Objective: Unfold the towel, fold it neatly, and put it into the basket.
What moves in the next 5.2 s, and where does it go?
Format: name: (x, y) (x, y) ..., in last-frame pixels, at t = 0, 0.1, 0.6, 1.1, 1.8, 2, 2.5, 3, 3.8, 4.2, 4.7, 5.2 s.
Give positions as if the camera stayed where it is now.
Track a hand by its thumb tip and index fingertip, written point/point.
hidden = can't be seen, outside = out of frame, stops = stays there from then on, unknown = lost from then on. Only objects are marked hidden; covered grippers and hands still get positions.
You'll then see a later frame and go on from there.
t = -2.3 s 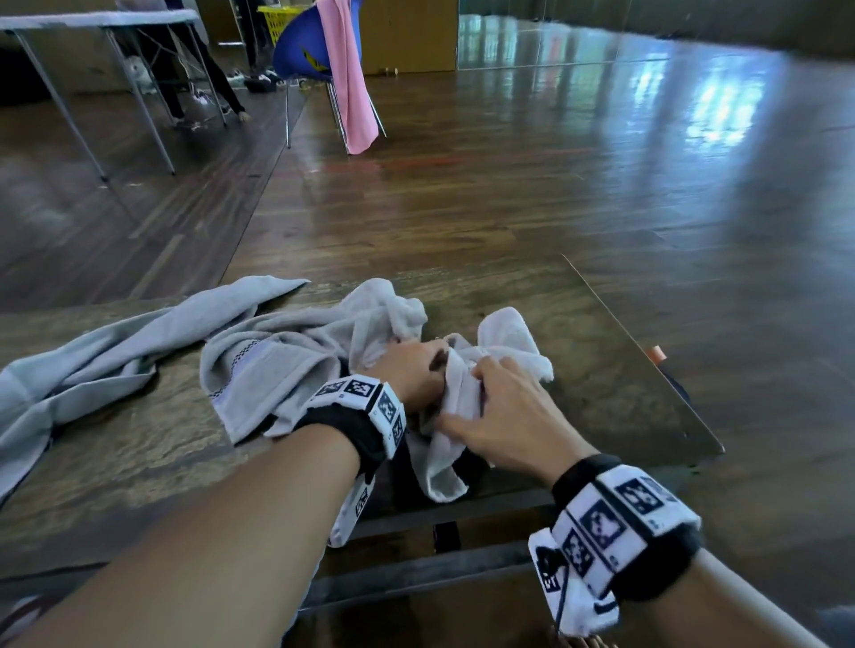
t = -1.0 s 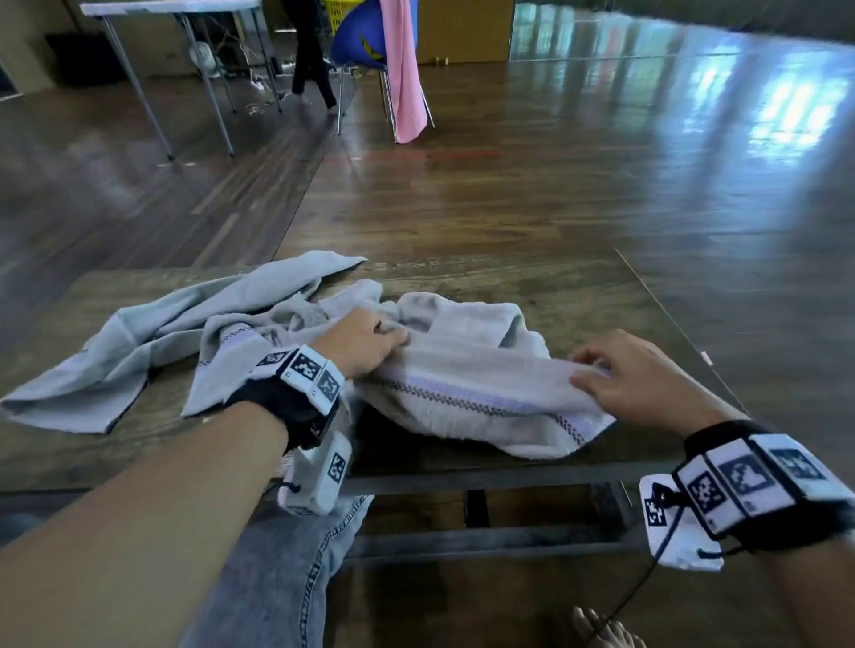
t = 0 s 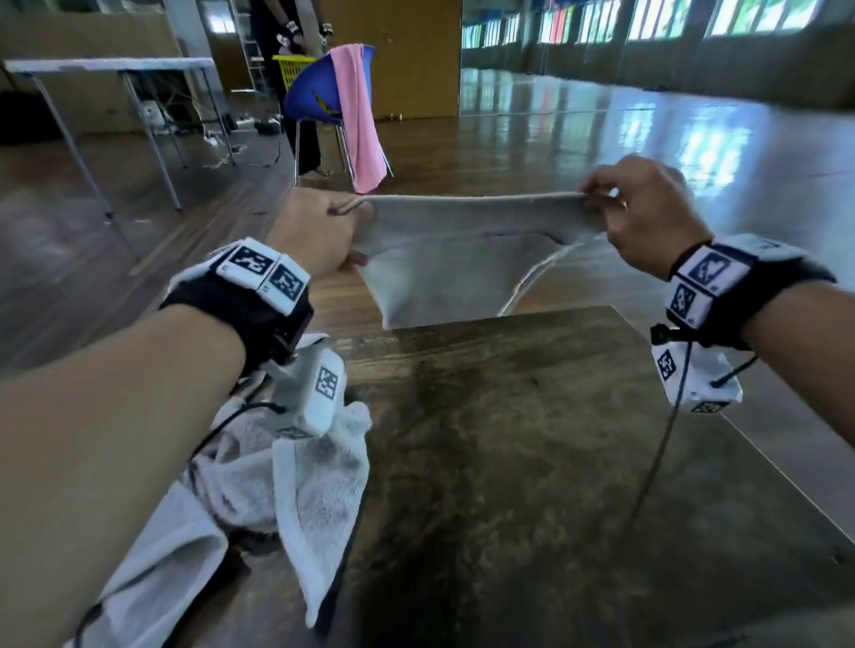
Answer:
grey towel with checkered stripe: (461, 254) (470, 261) (496, 314) (534, 403) outside (580, 589) (550, 538) (552, 550) (571, 644) outside outside outside
left hand: (370, 206)/(376, 217) (382, 215)/(389, 218) (404, 306)/(387, 342) (384, 446)/(348, 486) (394, 632)/(377, 627) (402, 489)/(369, 535) (466, 458)/(455, 457) (482, 481)/(474, 476) (351, 475)/(376, 460) (368, 548)/(369, 527) (736, 571)/(710, 552) (784, 552)/(745, 555)
right hand: (602, 195)/(580, 196) (612, 214)/(588, 213) (617, 292)/(607, 288) (754, 409)/(749, 416) outside (735, 503)/(744, 531) (605, 408)/(618, 416) (633, 442)/(643, 451) (763, 535)/(788, 526) (752, 555)/(775, 544) (723, 563)/(730, 544) (778, 536)/(751, 531)

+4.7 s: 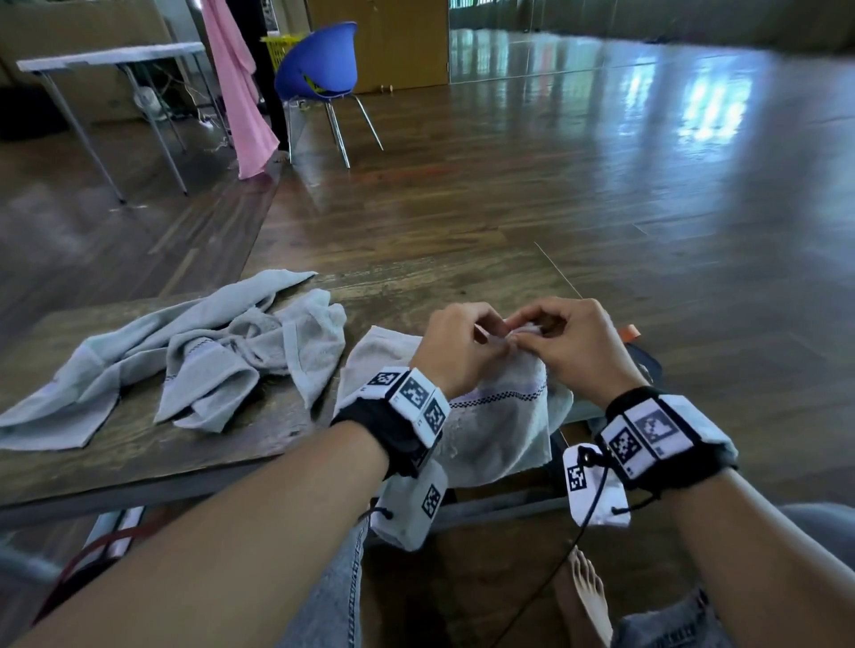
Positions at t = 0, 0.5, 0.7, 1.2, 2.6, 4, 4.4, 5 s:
grey towel with checkered stripe: (474, 408) (488, 404) (489, 404) (487, 409) (533, 448) (506, 447) (509, 433) (457, 418)
left hand: (511, 340)/(503, 335) (527, 324)/(516, 332) (518, 323)/(510, 329) (524, 336)/(501, 341) (551, 352)/(533, 344) (449, 424)/(432, 424) (424, 442)/(388, 448) (340, 400)/(331, 407)
right hand: (508, 339)/(508, 327) (542, 329)/(522, 322) (536, 335)/(522, 313) (529, 334)/(524, 313) (556, 336)/(553, 322) (557, 345)/(563, 328) (580, 311)/(587, 293) (573, 316)/(562, 305)

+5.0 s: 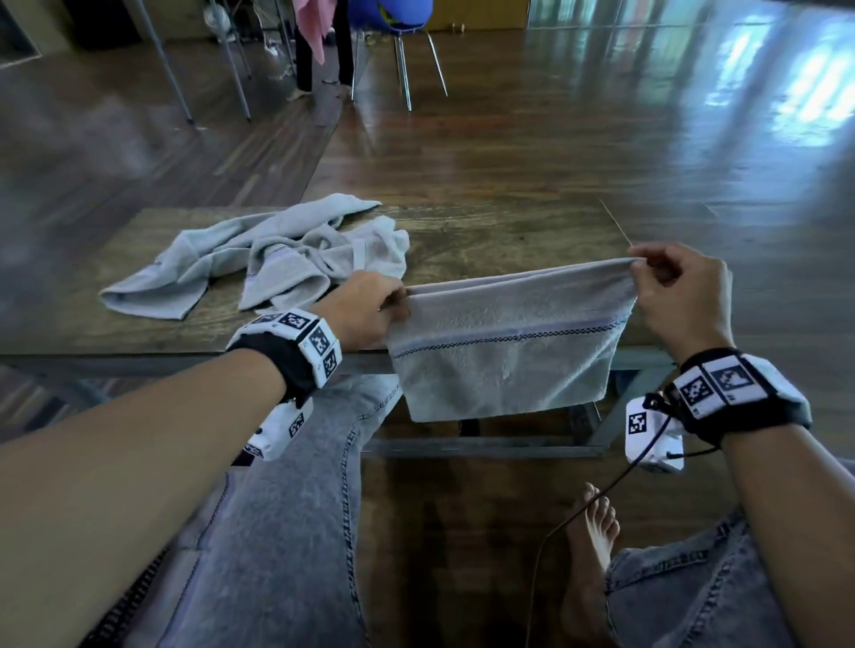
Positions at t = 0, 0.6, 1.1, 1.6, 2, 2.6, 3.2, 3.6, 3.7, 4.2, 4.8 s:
grey towel with checkered stripe: (508, 341) (498, 336) (490, 335) (514, 136) (494, 261) (506, 287) (500, 297) (515, 196) (501, 235) (498, 275) (499, 273)
left hand: (405, 310)/(396, 314) (409, 289)/(385, 291) (402, 283)/(382, 280) (414, 47)/(400, 49) (411, 275)/(396, 273) (426, 248)/(417, 253) (423, 270)/(415, 266) (420, 206)/(413, 194) (415, 254)/(416, 240) (419, 279)/(395, 296) (422, 281)/(408, 279)
right hand: (636, 262)/(627, 251) (631, 262)/(619, 256) (627, 269)/(614, 266) (716, 31)/(709, 27) (624, 284)/(619, 285) (599, 259)/(598, 260) (581, 263)/(580, 265) (621, 201)/(625, 186) (608, 251)/(609, 237) (589, 297)/(607, 312) (584, 285)/(592, 285)

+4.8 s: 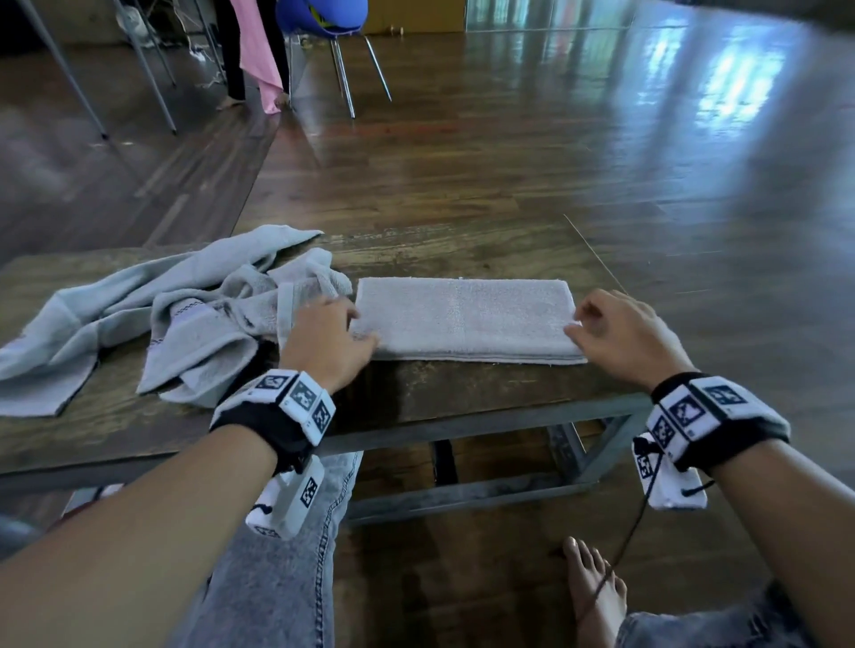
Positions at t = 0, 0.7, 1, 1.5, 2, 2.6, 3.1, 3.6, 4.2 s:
grey towel with checkered stripe: (468, 318) (470, 347) (469, 346) (462, 347) (464, 347) (474, 323) (460, 330) (459, 322) (484, 354)
left hand: (376, 333)/(359, 331) (457, 348)/(456, 312) (453, 350)/(445, 310) (441, 376)/(400, 309) (438, 374)/(397, 308) (455, 348)/(387, 331) (394, 356)/(409, 355) (364, 366)/(399, 350) (447, 342)/(421, 369)
right hand: (566, 326)/(576, 324) (464, 349)/(464, 311) (464, 351)/(473, 309) (491, 347)/(539, 303) (487, 342)/(530, 299) (447, 380)/(438, 346) (531, 404)/(476, 331) (492, 372)/(485, 375) (526, 338)/(535, 359)

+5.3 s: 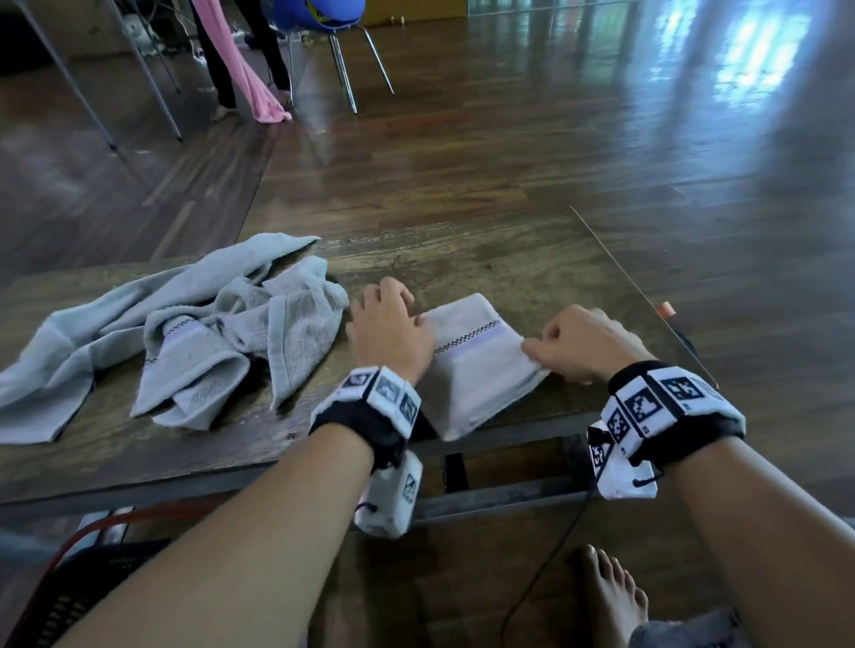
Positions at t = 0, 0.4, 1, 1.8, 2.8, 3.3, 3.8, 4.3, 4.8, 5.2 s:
grey towel with checkered stripe: (470, 361) (494, 362) (484, 362) (477, 368) (222, 398) outside outside outside outside hidden
left hand: (417, 320)/(410, 308) (482, 360)/(477, 332) (474, 355)/(465, 315) (461, 359)/(412, 324) (195, 386)/(199, 356) outside outside outside outside outside/(1, 437)
right hand: (529, 342)/(556, 365) (495, 339)/(494, 314) (485, 357)/(510, 312) (489, 371)/(531, 318) (257, 395)/(315, 301) outside outside outside outside (64, 438)/(62, 437)

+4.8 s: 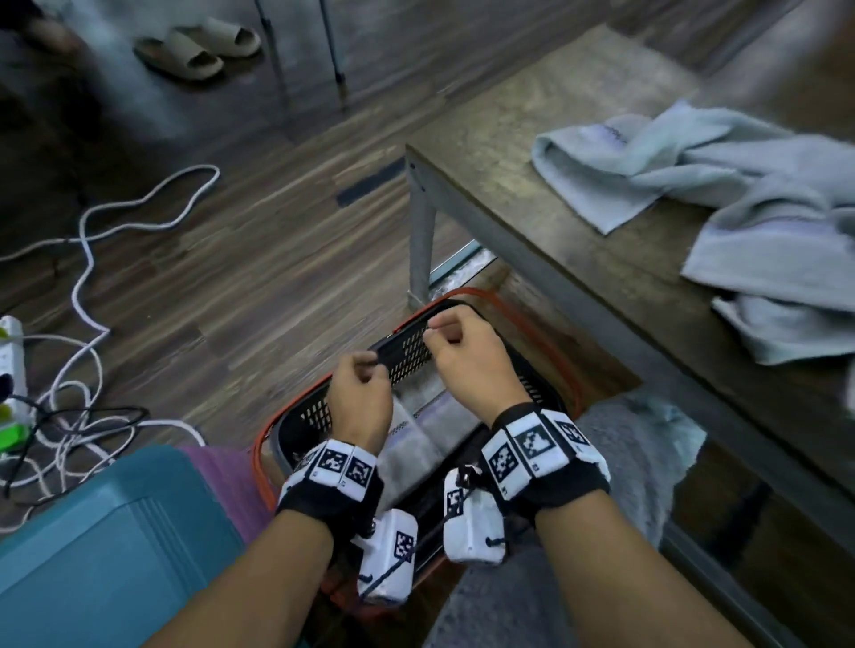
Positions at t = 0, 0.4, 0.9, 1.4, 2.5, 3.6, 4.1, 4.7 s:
grey towel with checkered stripe: (782, 274) (782, 274) (770, 276) outside outside (814, 453) outside outside
left hand: (377, 368)/(376, 356) (695, 250)/(716, 245) outside outside outside outside outside outside
right hand: (425, 330)/(428, 327) (779, 302)/(782, 300) outside outside outside outside outside outside

